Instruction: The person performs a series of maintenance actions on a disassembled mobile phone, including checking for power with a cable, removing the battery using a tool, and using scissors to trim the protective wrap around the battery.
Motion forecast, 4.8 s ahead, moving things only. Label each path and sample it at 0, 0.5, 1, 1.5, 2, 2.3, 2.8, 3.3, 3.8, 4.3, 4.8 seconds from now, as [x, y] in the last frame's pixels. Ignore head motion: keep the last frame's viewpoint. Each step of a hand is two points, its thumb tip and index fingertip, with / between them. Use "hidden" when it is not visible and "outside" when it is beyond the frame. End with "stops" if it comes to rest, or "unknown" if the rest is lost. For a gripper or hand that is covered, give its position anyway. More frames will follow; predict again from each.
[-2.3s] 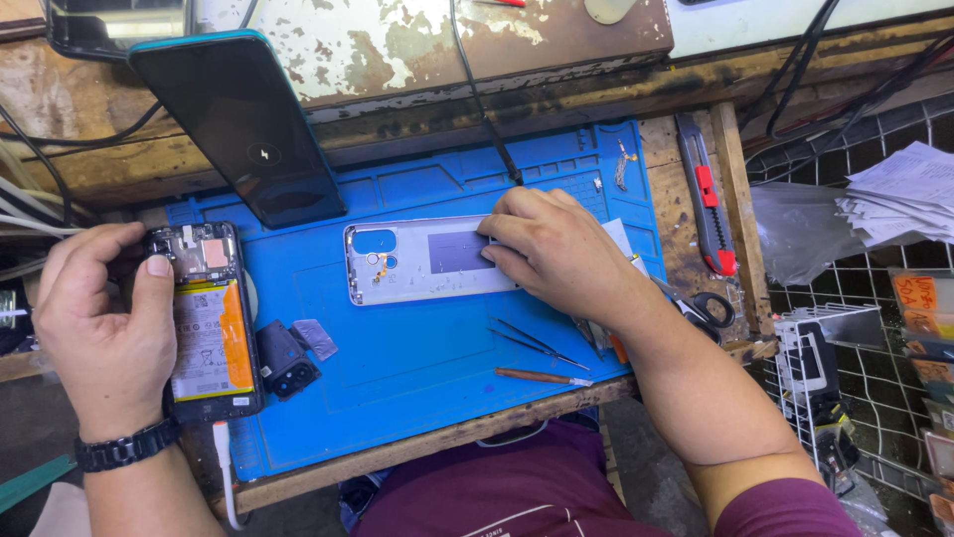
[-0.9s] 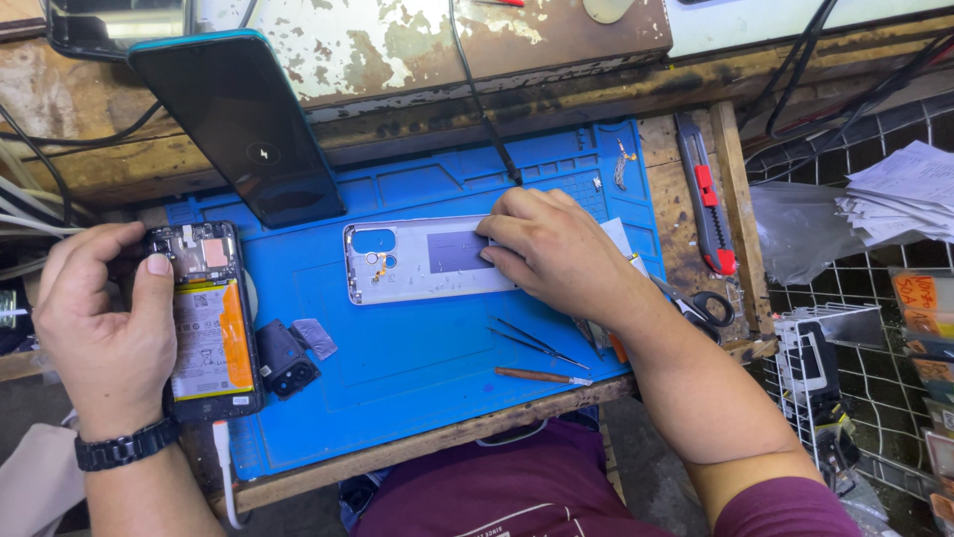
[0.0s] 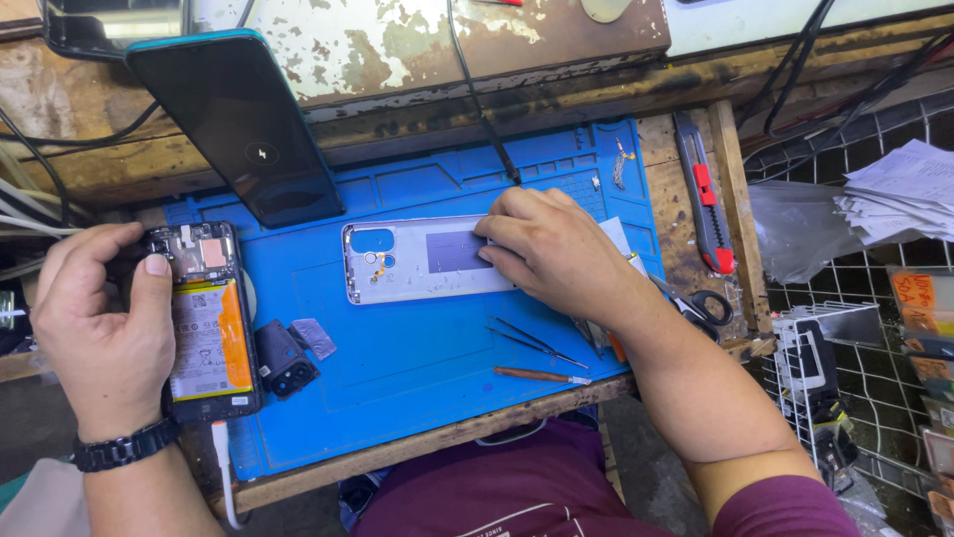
opened phone with exposed battery: [206, 319] [457, 265] [500, 241] [81, 335] [98, 335] [175, 318] [166, 301] [399, 364] [424, 358] [463, 346] [459, 350]
black tweezers: [535, 343] [535, 343] [535, 343] [535, 343] [535, 343] [535, 343] [535, 343] [535, 343] [535, 343] [592, 319] [649, 294]
left hand: [154, 259]/[140, 240] [466, 204]/[463, 181] [509, 184]/[510, 162] [24, 258]/[5, 229] [28, 271]/[5, 247] [141, 264]/[103, 243] [239, 327]/[131, 289] [383, 422]/[372, 333] [401, 412]/[403, 323] [436, 407]/[447, 320] [437, 396]/[440, 324]
right hand: [487, 261]/[481, 236] [681, 347]/[683, 326] [721, 347]/[725, 327] [427, 244]/[420, 218] [429, 248]/[419, 219] [469, 251]/[460, 225] [469, 249]/[461, 223] [494, 252]/[489, 225] [543, 375]/[539, 346] [566, 408]/[557, 385] [572, 403]/[562, 378]

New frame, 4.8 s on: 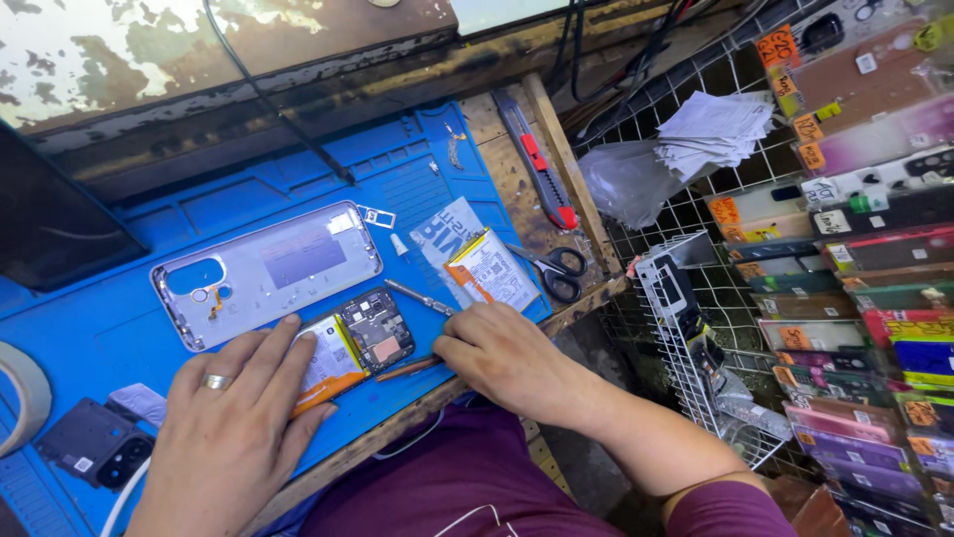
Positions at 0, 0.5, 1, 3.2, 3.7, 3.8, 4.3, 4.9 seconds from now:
opened phone with exposed battery: [328, 358] [321, 359] [299, 357] stops
black tweezers: [493, 251] [539, 216] [533, 173] hidden [525, 172] stops
brown-handled blade tool: [417, 365] [523, 205] [508, 179] hidden [502, 163] stops
left hand: [323, 412]/[301, 339] [324, 405]/[298, 333] [289, 436]/[244, 370] [470, 468]/[500, 424] outside outside outside unknown
right hand: [456, 370]/[439, 350] [537, 232]/[547, 217] [529, 191]/[540, 171] [351, 126]/[339, 85] [348, 144]/[334, 109] [354, 154]/[341, 125] [342, 169]/[328, 139] [335, 189]/[313, 159]

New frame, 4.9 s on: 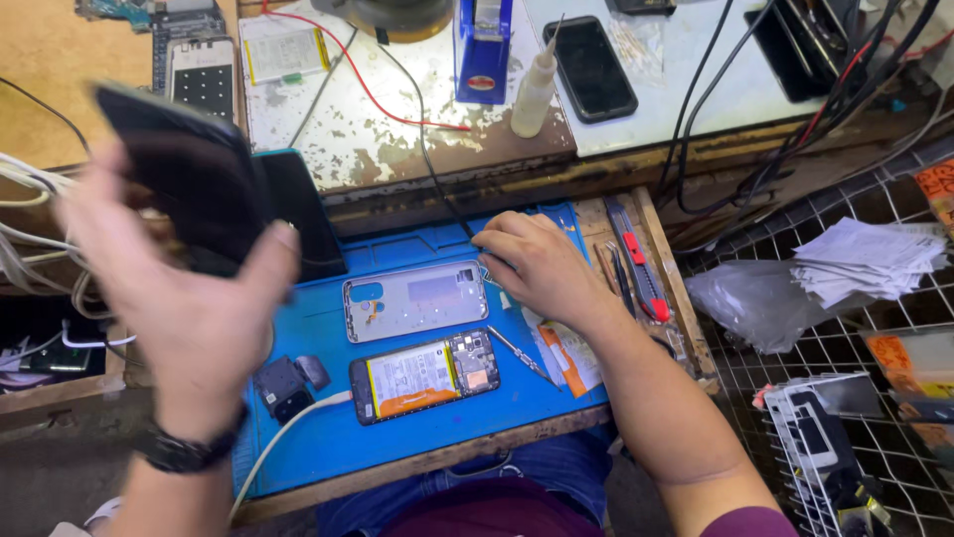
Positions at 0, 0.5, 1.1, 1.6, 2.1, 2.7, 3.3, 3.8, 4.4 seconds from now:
black smartphone in dark case: [186, 179] [398, 260] [394, 262] [394, 276] [400, 279] [412, 283] [394, 278] [394, 270] [402, 265]
left hand: [286, 242]/[140, 161] [443, 270]/[376, 213] [404, 302]/[335, 231] [361, 302]/[335, 240] [353, 297]/[354, 253] [367, 305]/[363, 266] [347, 300]/[343, 260] [363, 303]/[347, 251] [373, 304]/[348, 252]
right hand: [484, 268]/[475, 246] [464, 335]/[442, 255] [467, 317]/[448, 247] [472, 329]/[451, 258] [470, 326]/[450, 255] [460, 312]/[441, 265] [462, 330]/[437, 276] [467, 314]/[443, 271] [446, 345]/[437, 261]

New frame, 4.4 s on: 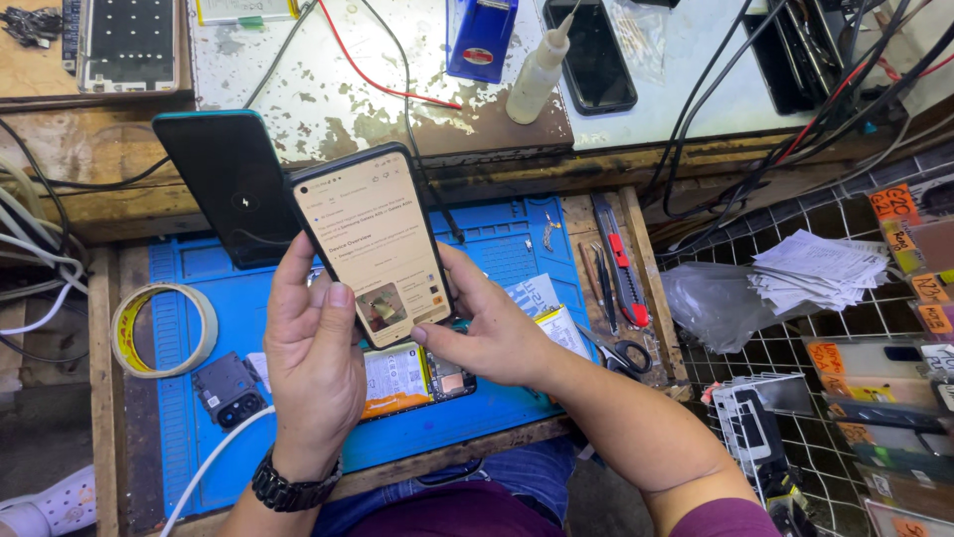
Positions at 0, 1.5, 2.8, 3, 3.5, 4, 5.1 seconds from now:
opened phone with exposed battery: [400, 376] [400, 376] [400, 376] [400, 376] [400, 401] stops
silver precision screwdriver: [505, 374] [505, 374] [505, 374] [505, 374] [505, 374] [505, 374] [515, 267]
black smartphone in dark case: [373, 248] [313, 259] hidden hidden hidden hidden hidden
left hand: [339, 290]/[312, 230] [411, 311]/[261, 215] [188, 302]/[152, 283] [303, 385]/[276, 354] [395, 448]/[386, 393] stops
right hand: [417, 336]/[411, 245] [434, 392]/[391, 288] [469, 272]/[462, 222] [463, 279]/[455, 231] [466, 270]/[460, 226] [468, 276]/[459, 235] [513, 277]/[520, 241]

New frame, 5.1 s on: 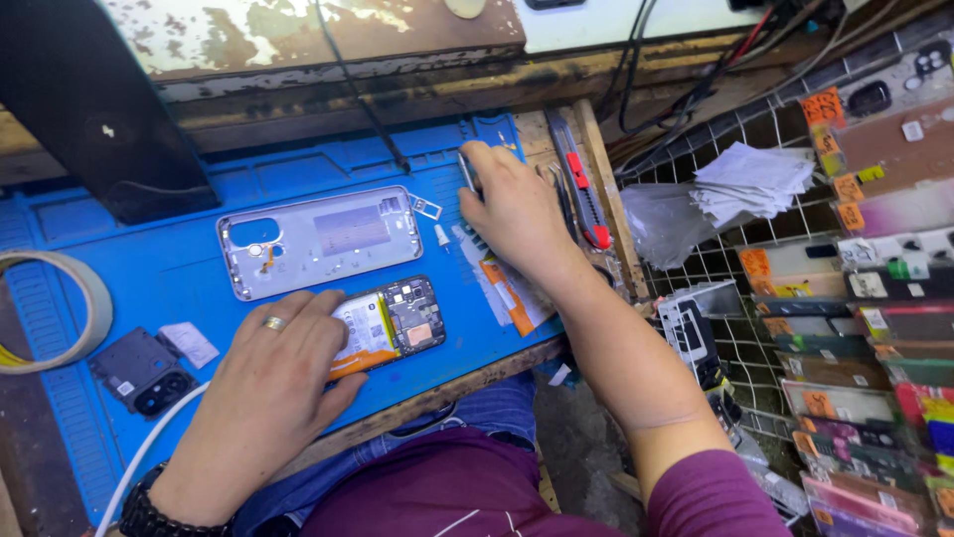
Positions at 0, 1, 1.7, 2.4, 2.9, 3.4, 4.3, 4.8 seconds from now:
opened phone with exposed battery: [358, 331] [357, 331] [356, 333] [360, 332] [361, 340] [316, 322] [288, 333] [280, 342]
silver precision screwdriver: [468, 175] [472, 202] stops
left hand: [358, 383]/[337, 335] [359, 384]/[346, 329] [360, 384]/[347, 328] [362, 386]/[347, 326] [366, 392]/[342, 339] [241, 334]/[329, 291] [210, 342]/[313, 296] [204, 351]/[303, 301]
right hand: [466, 191]/[470, 150] [489, 116]/[490, 106] [487, 121]/[488, 109] [483, 124]/[483, 112] [482, 128]/[483, 115] [478, 127]/[479, 115] stops

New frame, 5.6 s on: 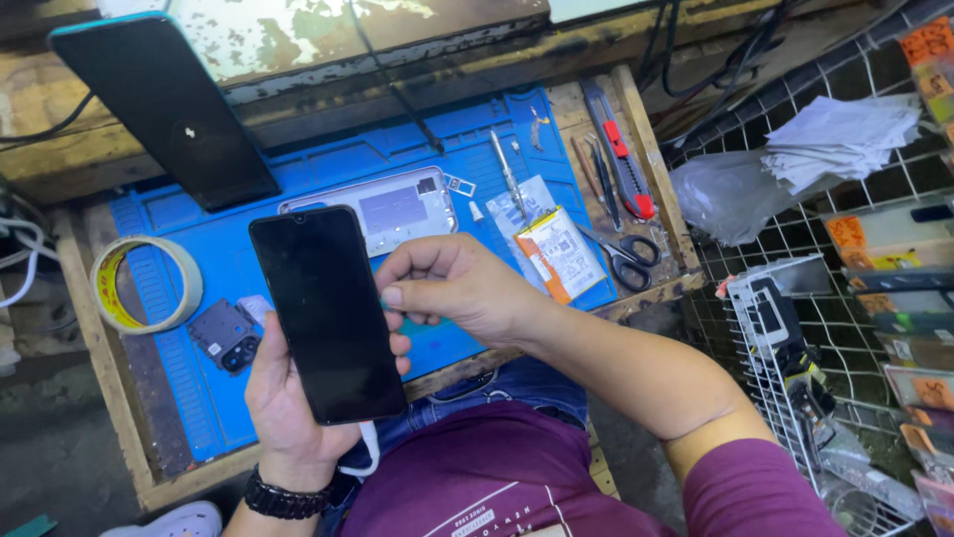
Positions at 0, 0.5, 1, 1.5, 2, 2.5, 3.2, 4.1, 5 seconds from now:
opened phone with exposed battery: [328, 315] [330, 319] [331, 315] [335, 320] [331, 322] [333, 323] [338, 325] [231, 303] [93, 321]
white charging cable: [371, 456] [371, 456] [371, 456] [371, 456] [371, 456] [371, 456] [371, 456] [345, 397] [342, 415]
left hand: [262, 318]/[359, 292] [265, 320]/[365, 295] [266, 326]/[360, 286] [272, 328]/[364, 291] [270, 327]/[364, 293] [272, 330]/[368, 298] [275, 331]/[374, 301] [168, 357]/[257, 264] outside/[114, 292]
right hand: [388, 296]/[380, 297] [391, 300]/[389, 301] [403, 292]/[395, 289] [397, 290]/[389, 288] [396, 294]/[387, 293] [396, 294]/[388, 293] [399, 298]/[393, 298] [344, 419]/[348, 393] [352, 430]/[354, 415]

